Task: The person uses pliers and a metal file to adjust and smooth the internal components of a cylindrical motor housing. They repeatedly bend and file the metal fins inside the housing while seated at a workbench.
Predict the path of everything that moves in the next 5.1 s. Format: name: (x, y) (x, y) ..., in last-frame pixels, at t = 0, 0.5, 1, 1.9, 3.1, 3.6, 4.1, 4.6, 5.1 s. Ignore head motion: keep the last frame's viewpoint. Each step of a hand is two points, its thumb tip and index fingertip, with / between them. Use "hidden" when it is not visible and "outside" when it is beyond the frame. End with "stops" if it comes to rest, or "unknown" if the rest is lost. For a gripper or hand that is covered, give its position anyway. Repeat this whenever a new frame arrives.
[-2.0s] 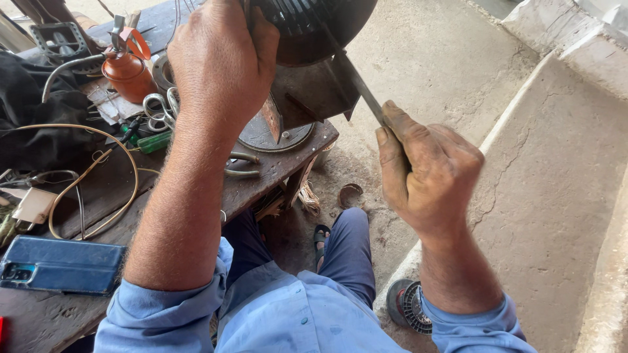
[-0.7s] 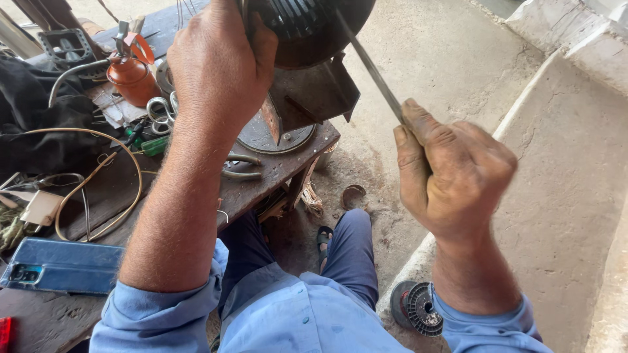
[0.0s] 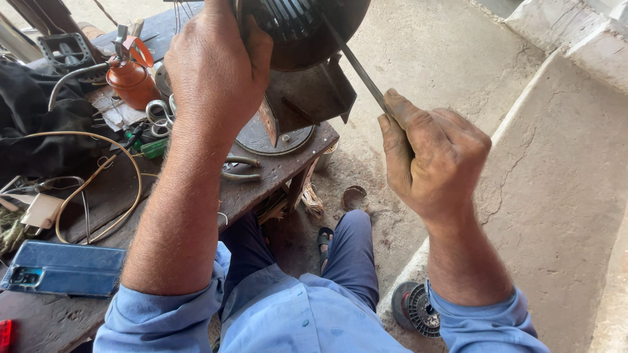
flat metal file: (365, 78) (357, 70) (359, 57) hidden (342, 78) (341, 71) (308, 28) (380, 84) (360, 93)
black cylindrical motor housing: (305, 27) (305, 28) (305, 28) (291, 25) hidden hidden (301, 16) (305, 22) (308, 22)
left hand: (247, 25)/(234, 9) (247, 25)/(235, 7) (249, 27)/(238, 14) (260, 33)/outside unknown
right hand: (383, 114)/(391, 94) (371, 106)/(380, 84) (376, 97)/(381, 74) (330, 15)/(313, 2) (361, 109)/(366, 98) (355, 101)/(360, 85) (318, 37)/(317, 36) (400, 126)/(408, 104) (381, 127)/(387, 110)

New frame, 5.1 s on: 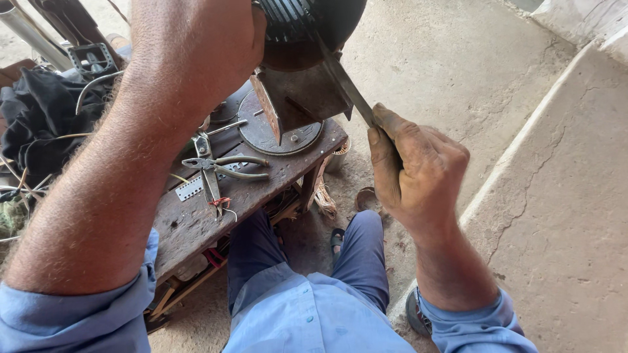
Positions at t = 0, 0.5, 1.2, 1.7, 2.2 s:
flat metal file: (352, 92) (351, 93) (347, 75) (350, 73) (346, 76)
right hand: (374, 125)/(379, 109) (375, 129)/(382, 114) (365, 100)/(367, 82) (375, 91)/(374, 84) (363, 97)/(366, 84)

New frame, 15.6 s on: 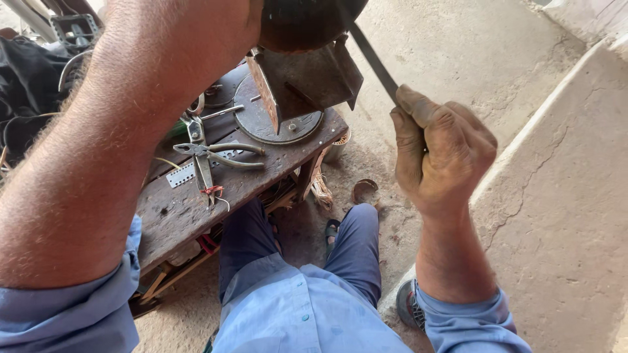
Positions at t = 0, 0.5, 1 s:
flat metal file: (379, 69) (360, 58) (361, 66)
right hand: (396, 110)/(406, 93) (377, 103)/(387, 85) (378, 113)/(387, 94)

